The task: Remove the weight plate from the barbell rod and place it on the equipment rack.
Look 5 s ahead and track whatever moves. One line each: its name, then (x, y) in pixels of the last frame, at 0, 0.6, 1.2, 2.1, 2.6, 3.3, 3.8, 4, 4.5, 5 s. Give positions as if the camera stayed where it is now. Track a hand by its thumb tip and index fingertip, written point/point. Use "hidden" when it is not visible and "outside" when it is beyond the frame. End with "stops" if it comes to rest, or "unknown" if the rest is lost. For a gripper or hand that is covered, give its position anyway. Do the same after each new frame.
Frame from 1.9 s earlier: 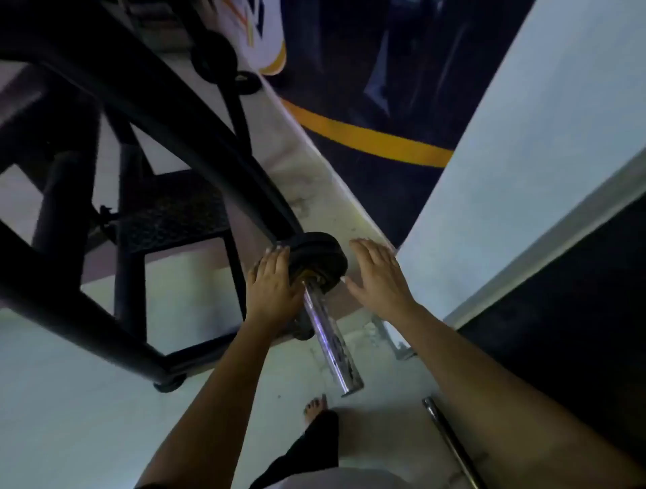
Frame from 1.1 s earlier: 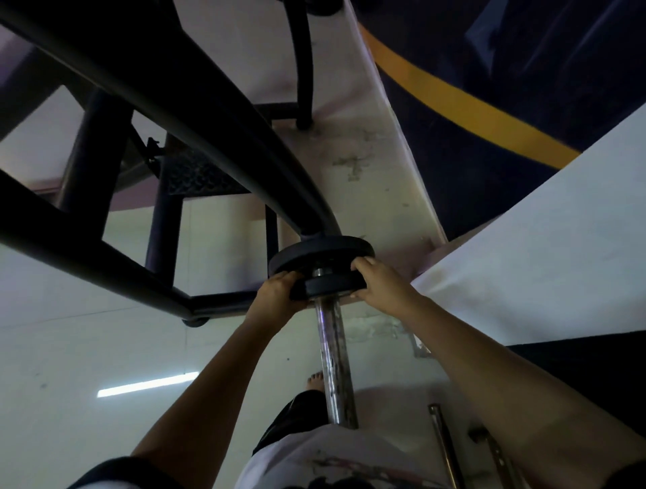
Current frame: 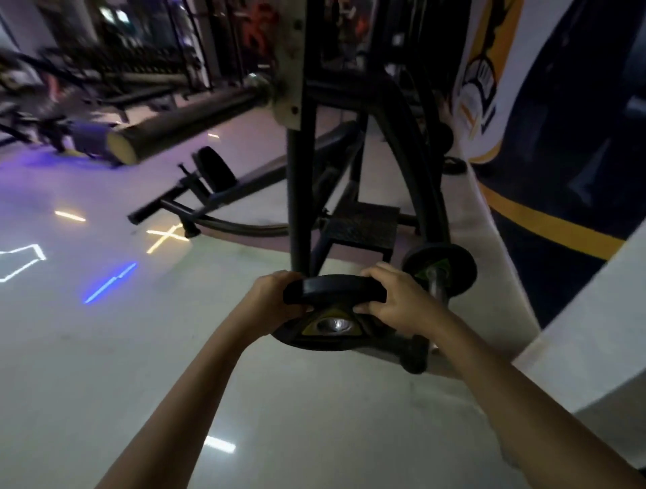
black weight plate with yellow triangle: (333, 315) (133, 163) (216, 125) (251, 96) (253, 87) stops
black weight plate with green triangle: (440, 270) (440, 270) (440, 270) (440, 270) (440, 270) (440, 270) (440, 270) (440, 270) (437, 268) (438, 325)
left hand: (308, 306)/(308, 283) (59, 116)/(64, 88) (166, 78)/(170, 56) (210, 59)/(202, 28) (93, 91)/(81, 44) (322, 208)/(316, 168) (415, 229)/(409, 206) (420, 238)/(414, 220) (419, 260)/(422, 254) (422, 317)/(426, 303)
right hand: (353, 306)/(354, 281) (105, 120)/(116, 94) (197, 80)/(205, 62) (245, 65)/(249, 28) (152, 101)/(147, 47) (376, 216)/(392, 177) (446, 242)/(454, 219) (449, 243)/(457, 226) (454, 263)/(450, 252) (462, 321)/(456, 307)

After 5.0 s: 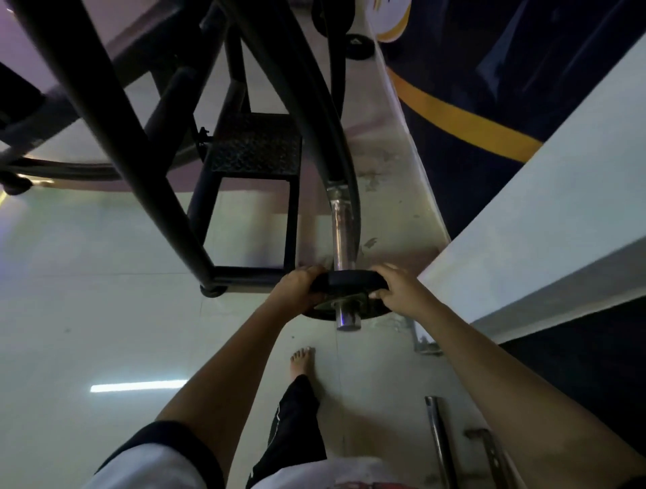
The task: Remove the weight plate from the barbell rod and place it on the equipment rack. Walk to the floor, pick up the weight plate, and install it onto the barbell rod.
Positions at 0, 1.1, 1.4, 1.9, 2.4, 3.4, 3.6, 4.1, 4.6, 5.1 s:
black weight plate with green triangle: (347, 293) outside hidden outside outside outside outside outside outside hidden

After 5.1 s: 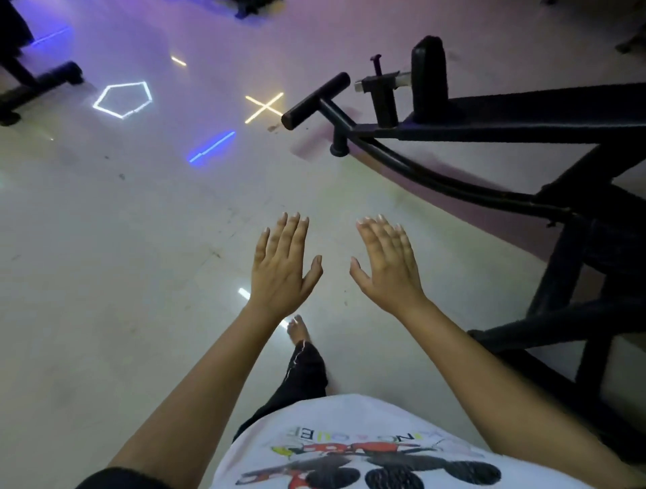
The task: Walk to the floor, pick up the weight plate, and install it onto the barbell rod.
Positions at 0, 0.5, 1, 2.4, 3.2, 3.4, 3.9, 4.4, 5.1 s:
left hand: (317, 254)/(302, 220) (286, 133)/(276, 119) (265, 42)/(254, 35) outside outside outside outside outside outside
right hand: (355, 259)/(362, 222) (320, 138)/(322, 112) (290, 47)/(291, 26) outside outside outside outside outside outside

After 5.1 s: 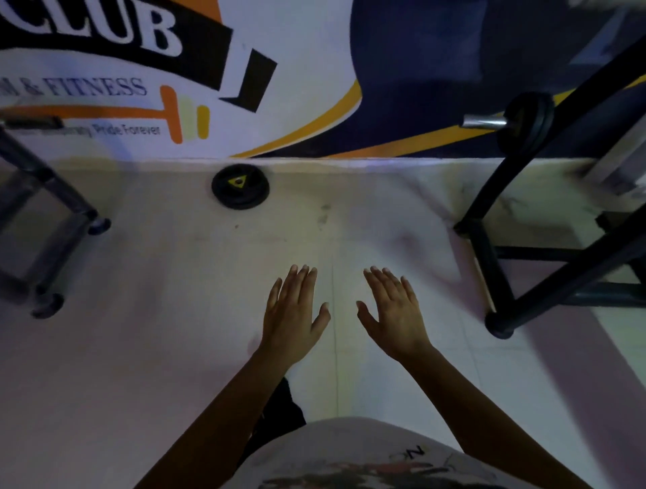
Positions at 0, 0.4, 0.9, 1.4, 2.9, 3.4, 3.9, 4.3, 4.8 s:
black weight plate with yellow triangle: (522, 124) (522, 124) (522, 124) (522, 124) (450, 127) (447, 107) (516, 46) (635, 32) outside
left hand: (324, 305)/(312, 270) (325, 177)/(325, 154) (394, 123)/(400, 105) (468, 92)/(480, 82) (451, 96)/(466, 95) (440, 57)/(461, 45) outside outside outside
right hand: (359, 301)/(368, 270) (353, 181)/(368, 164) (416, 122)/(434, 113) (488, 94)/(507, 89) (459, 106)/(468, 106) (449, 65)/(471, 53) outside outside outside

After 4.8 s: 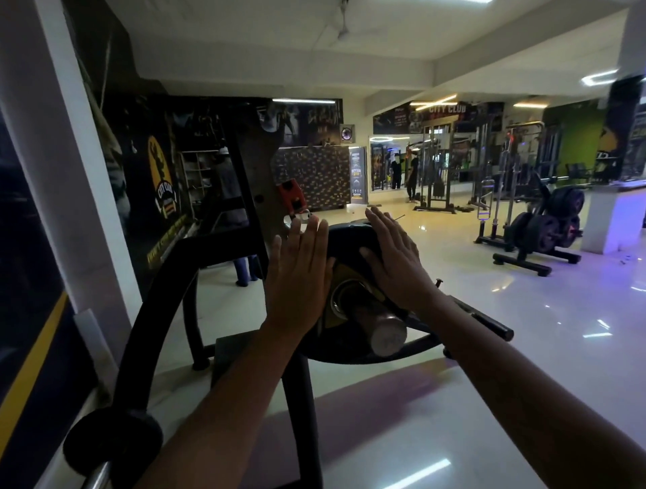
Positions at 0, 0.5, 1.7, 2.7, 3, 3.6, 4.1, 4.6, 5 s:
black weight plate with yellow triangle: (350, 294) (312, 256) (307, 238) stops
black weight plate with green triangle: (113, 444) (113, 444) (113, 444) (113, 444) (113, 444) (100, 461) outside outside outside
left hand: (330, 255)/(318, 223) (297, 228)/(288, 204) (348, 422)/(306, 343) (18, 461)/(14, 428) (80, 429)/(76, 396) (60, 461)/(75, 444) outside outside outside/(294, 449)
right hand: (363, 247)/(369, 209) (320, 230)/(325, 204) (434, 414)/(443, 337) (78, 448)/(94, 406) (120, 420)/(132, 391) (113, 450)/(115, 436) outside outside (396, 482)/(382, 408)

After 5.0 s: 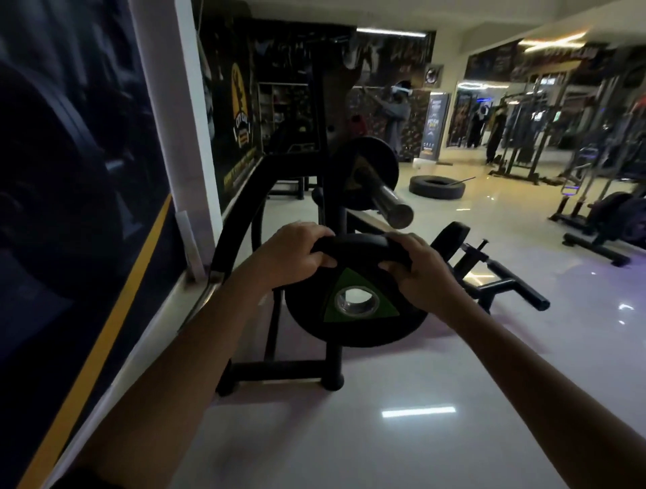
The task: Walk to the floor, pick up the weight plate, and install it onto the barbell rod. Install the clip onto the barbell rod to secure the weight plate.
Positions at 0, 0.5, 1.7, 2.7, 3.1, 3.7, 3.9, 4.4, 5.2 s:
black weight plate with green triangle: (356, 292) (403, 224) (373, 191) (364, 177) stops
left hand: (333, 260)/(336, 238) (394, 182)/(393, 169) (366, 166)/(359, 145) (362, 157)/(353, 133) (387, 168)/(375, 136) (495, 175)/(484, 143) (494, 174)/(481, 147) (422, 154)/(407, 137) (386, 142)/(368, 135)
right hand: (382, 264)/(383, 234) (430, 185)/(425, 165) (389, 167)/(394, 144) (384, 159)/(391, 136) (417, 167)/(423, 137) (514, 178)/(520, 148) (515, 180)/(523, 150) (437, 167)/(438, 147) (366, 136)/(364, 139)

